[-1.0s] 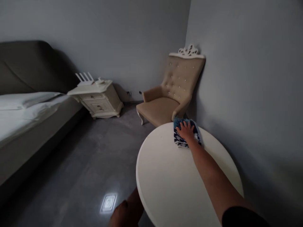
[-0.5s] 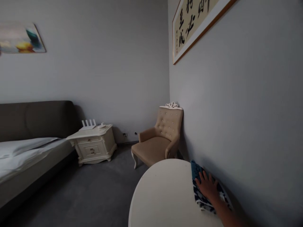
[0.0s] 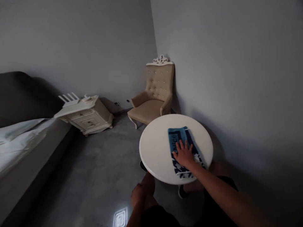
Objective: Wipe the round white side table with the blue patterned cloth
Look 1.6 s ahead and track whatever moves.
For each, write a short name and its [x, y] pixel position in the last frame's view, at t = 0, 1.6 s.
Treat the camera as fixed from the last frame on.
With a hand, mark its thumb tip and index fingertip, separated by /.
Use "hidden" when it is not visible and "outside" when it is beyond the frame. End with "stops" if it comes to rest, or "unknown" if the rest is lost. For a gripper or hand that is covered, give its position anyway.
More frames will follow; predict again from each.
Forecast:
blue patterned cloth: [185, 151] [169, 167]
right hand: [173, 152]/[176, 143] [161, 177]/[160, 162]

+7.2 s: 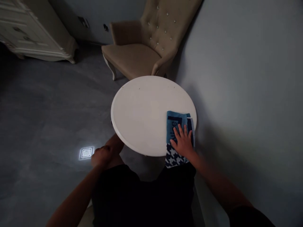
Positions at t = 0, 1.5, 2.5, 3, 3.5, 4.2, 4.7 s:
blue patterned cloth: [179, 139] [173, 139] [169, 93] [165, 139] [162, 100] [163, 108] [159, 136]
right hand: [171, 139]/[173, 128] [164, 142]/[167, 130] [162, 89]/[166, 83] [156, 142]/[159, 130] [153, 96]/[158, 90] [154, 105]/[158, 97] [148, 135]/[152, 123]

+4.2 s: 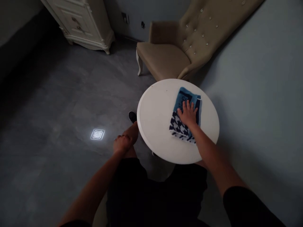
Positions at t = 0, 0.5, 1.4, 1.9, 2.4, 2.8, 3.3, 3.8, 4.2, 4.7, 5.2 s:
blue patterned cloth: [186, 114] [178, 141] [180, 102] [169, 141] [171, 101] [173, 94] [160, 143] [161, 114] [167, 94] [155, 128] [150, 122]
right hand: [178, 108]/[183, 102] [168, 137]/[173, 126] [173, 96]/[178, 90] [157, 143]/[162, 131] [161, 94]/[167, 87] [164, 85]/[169, 79] [148, 138]/[153, 125] [150, 107]/[156, 98] [158, 80]/[164, 77] [143, 121]/[148, 110] [137, 117]/[141, 106]

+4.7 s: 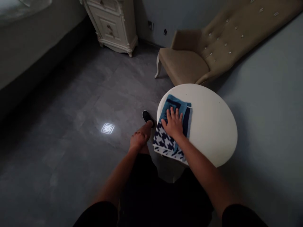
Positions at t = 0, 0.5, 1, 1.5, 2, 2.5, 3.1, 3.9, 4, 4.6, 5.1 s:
blue patterned cloth: [173, 129] [169, 122] [177, 98] [170, 134] [175, 117] [189, 98] [184, 143] [196, 98] [197, 98] [185, 147] [193, 124]
right hand: [162, 120]/[167, 110] [157, 116]/[161, 106] [170, 85]/[172, 86] [155, 133]/[156, 120] [164, 111]/[167, 102] [180, 88]/[184, 82] [170, 142]/[173, 129] [190, 85]/[194, 81] [189, 88]/[194, 84] [172, 144]/[176, 132] [183, 116]/[187, 108]

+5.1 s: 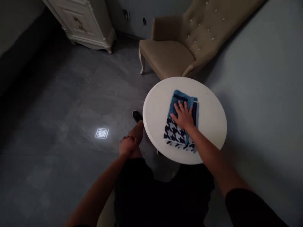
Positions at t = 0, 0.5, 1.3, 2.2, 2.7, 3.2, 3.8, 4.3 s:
blue patterned cloth: [182, 120] [188, 93] [188, 145] [197, 98] [197, 152] [203, 125] [205, 105] [208, 153]
right hand: [171, 114]/[174, 104] [182, 82]/[186, 76] [174, 152]/[176, 137] [192, 87]/[196, 83] [187, 145]/[190, 133] [193, 117]/[196, 108] [200, 95]/[204, 90] [197, 149]/[208, 138]

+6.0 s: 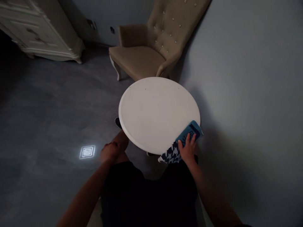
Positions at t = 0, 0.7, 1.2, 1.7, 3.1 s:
blue patterned cloth: [182, 144] [177, 99] [136, 96] [187, 106] [191, 114]
right hand: [179, 141]/[188, 132] [168, 92]/[172, 87] [121, 89]/[125, 83] [184, 93]/[188, 91] [187, 105]/[190, 100]

